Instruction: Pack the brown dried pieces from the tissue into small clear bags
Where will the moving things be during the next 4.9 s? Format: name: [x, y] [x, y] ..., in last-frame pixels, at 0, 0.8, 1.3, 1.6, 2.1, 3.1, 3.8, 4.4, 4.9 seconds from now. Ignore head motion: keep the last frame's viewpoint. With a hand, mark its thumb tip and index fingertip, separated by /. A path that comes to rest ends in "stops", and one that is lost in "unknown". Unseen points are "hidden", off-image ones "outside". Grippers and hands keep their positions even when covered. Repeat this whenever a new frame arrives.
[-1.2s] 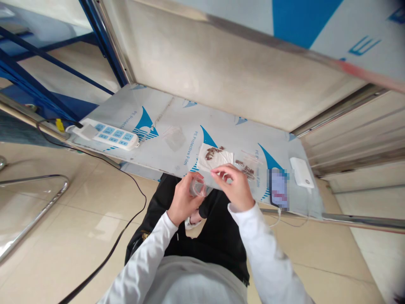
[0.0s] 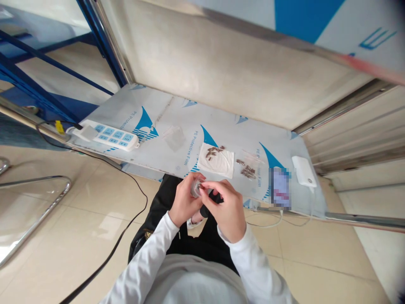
small clear zip bag: [197, 187] [188, 188] [202, 192] [211, 198] [211, 196] [212, 200] [214, 204] [214, 209] [221, 208]
left hand: [204, 191]/[204, 181] [195, 189]/[194, 182] [208, 196]/[207, 184] [207, 195]/[205, 188] [206, 190]/[206, 188] [211, 194]/[210, 194] [210, 195]/[209, 197] [217, 202]/[215, 203] [222, 201]/[226, 203]
right hand: [204, 191]/[201, 187] [208, 159]/[210, 160] [203, 198]/[203, 199] [222, 196]/[218, 195] [218, 194]/[215, 192] [220, 198]/[219, 197] [225, 200]/[222, 199] [222, 206]/[219, 205] [227, 205]/[225, 205]

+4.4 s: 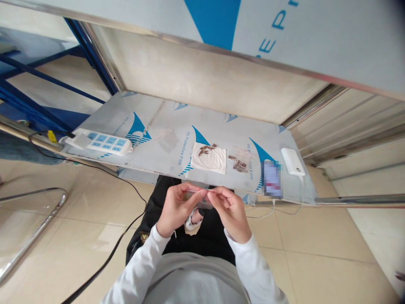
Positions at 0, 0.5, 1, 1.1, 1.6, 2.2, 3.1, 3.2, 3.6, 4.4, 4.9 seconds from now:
small clear zip bag: [202, 199] [208, 199] [242, 157] stops
small clear zip bag: hidden hidden hidden hidden [165, 148] [191, 166] [193, 191] [198, 189] [205, 189] [192, 181] [208, 177]
left hand: [205, 193]/[204, 194] [210, 192]/[215, 194] [180, 162]/[182, 164] [172, 158]/[171, 157] [161, 143]/[159, 143] [194, 179]/[193, 176] [197, 194]/[197, 198] [196, 194]/[194, 200] [211, 195]/[212, 173] [201, 182]/[196, 174] [214, 178]/[214, 170]
right hand: [210, 196]/[208, 196] [215, 195]/[215, 196] [250, 151]/[256, 152] [254, 154]/[263, 152] [230, 199]/[231, 191] [195, 168]/[192, 169] [202, 193]/[197, 191] [207, 191]/[205, 185] [211, 185]/[205, 183] [209, 151]/[204, 151] [209, 174]/[206, 172]

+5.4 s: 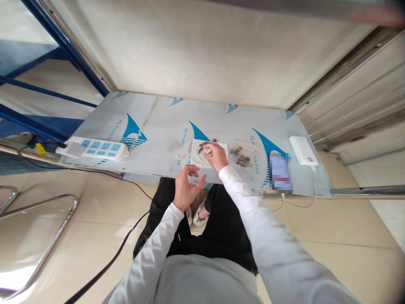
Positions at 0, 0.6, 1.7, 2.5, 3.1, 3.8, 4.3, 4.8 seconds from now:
small clear zip bag: [194, 177] [187, 179] [181, 181] [198, 186] [200, 193] [206, 192] [213, 192] [211, 193]
left hand: [204, 176]/[198, 172] [197, 176]/[192, 170] [194, 176]/[189, 172] [208, 188]/[201, 169] [198, 178]/[195, 179] [206, 184]/[206, 183] [212, 186]/[212, 186] [207, 183]/[207, 184]
right hand: [205, 153]/[202, 149] [202, 149]/[199, 149] [198, 152]/[199, 152] [206, 183]/[205, 186] [204, 182]/[204, 176] [212, 187]/[212, 185] [218, 190]/[218, 188] [216, 186]/[214, 184]

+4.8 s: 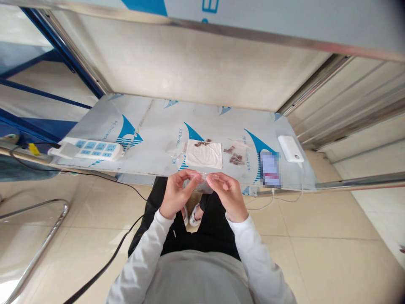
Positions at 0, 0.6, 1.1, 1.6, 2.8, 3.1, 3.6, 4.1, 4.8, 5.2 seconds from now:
small clear zip bag: [203, 185] [235, 153] stops
small clear zip bag: hidden hidden hidden [170, 156] [184, 173] [191, 181] [195, 188] [178, 190] [178, 186] [188, 185]
pinch of brown dried pieces: hidden hidden hidden hidden hidden hidden [204, 140] [207, 141] [201, 144] [182, 185]
left hand: [200, 177]/[200, 178] [176, 162]/[181, 165] [170, 154]/[165, 150] [173, 150]/[169, 148] [183, 172]/[184, 172] [189, 180]/[189, 186] [205, 197]/[202, 168] [188, 190]/[181, 179] [188, 187]/[182, 175] [197, 189]/[193, 180]
right hand: [208, 179]/[207, 179] [240, 144]/[241, 144] [244, 152]/[249, 145] [213, 177]/[212, 171] [189, 169]/[188, 165] [196, 178]/[188, 174] [197, 189]/[191, 189] [209, 140]/[207, 139] [200, 148]/[199, 146] [185, 193]/[181, 184]

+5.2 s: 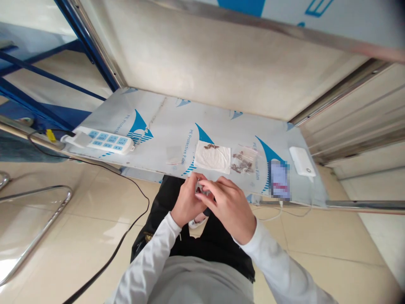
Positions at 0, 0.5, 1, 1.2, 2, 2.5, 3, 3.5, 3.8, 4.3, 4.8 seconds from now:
small clear zip bag: [200, 188] [187, 192] [188, 190] [188, 192] [191, 189] [191, 186] [204, 187] [205, 192] [207, 198] [211, 199] [215, 200]
left hand: [208, 193]/[206, 184] [198, 190]/[194, 186] [197, 189]/[193, 184] [198, 191]/[194, 184] [201, 188]/[196, 182] [200, 185]/[195, 179] [213, 198]/[206, 177] [201, 189]/[199, 188] [205, 192]/[205, 191] [210, 192]/[209, 192] [219, 193]/[219, 194]
right hand: [199, 196]/[195, 187] [218, 147]/[215, 147] [215, 147]/[214, 146] [214, 148]/[214, 146] [215, 150]/[214, 148] [211, 153]/[211, 152] [204, 198]/[207, 200] [212, 196]/[212, 181] [212, 194]/[209, 194] [216, 195]/[213, 194] [225, 193]/[219, 199]

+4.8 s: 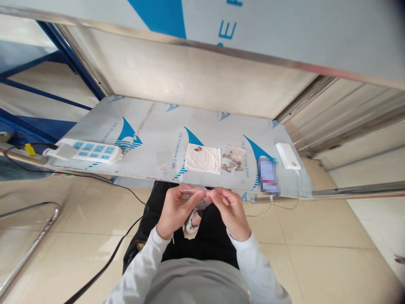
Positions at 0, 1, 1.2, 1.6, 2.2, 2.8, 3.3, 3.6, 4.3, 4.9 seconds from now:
small clear zip bag: [202, 201] [199, 195] [228, 169] [233, 159] stops
small clear zip bag: [165, 160] [165, 160] [165, 160] [162, 161] [178, 188] [181, 190] [182, 193] [175, 201] [172, 199] [188, 195]
pinch of brown dried pieces: hidden hidden hidden hidden [196, 150] [196, 150] [196, 150] [199, 149] [202, 149] [183, 192]
left hand: [205, 194]/[206, 195] [187, 184]/[196, 192] [174, 173]/[174, 168] [168, 169]/[169, 167] [179, 186]/[181, 182] [180, 196]/[180, 206] [184, 193]/[185, 187] [185, 201]/[177, 194] [180, 198]/[176, 192] [199, 199]/[192, 189]
right hand: [211, 194]/[206, 200] [210, 186]/[207, 185] [233, 160]/[232, 158] [249, 156]/[255, 151] [181, 186]/[180, 182] [186, 193]/[178, 189] [190, 177]/[189, 177] [200, 150]/[198, 146] [202, 150]/[201, 151] [188, 195]/[185, 190]

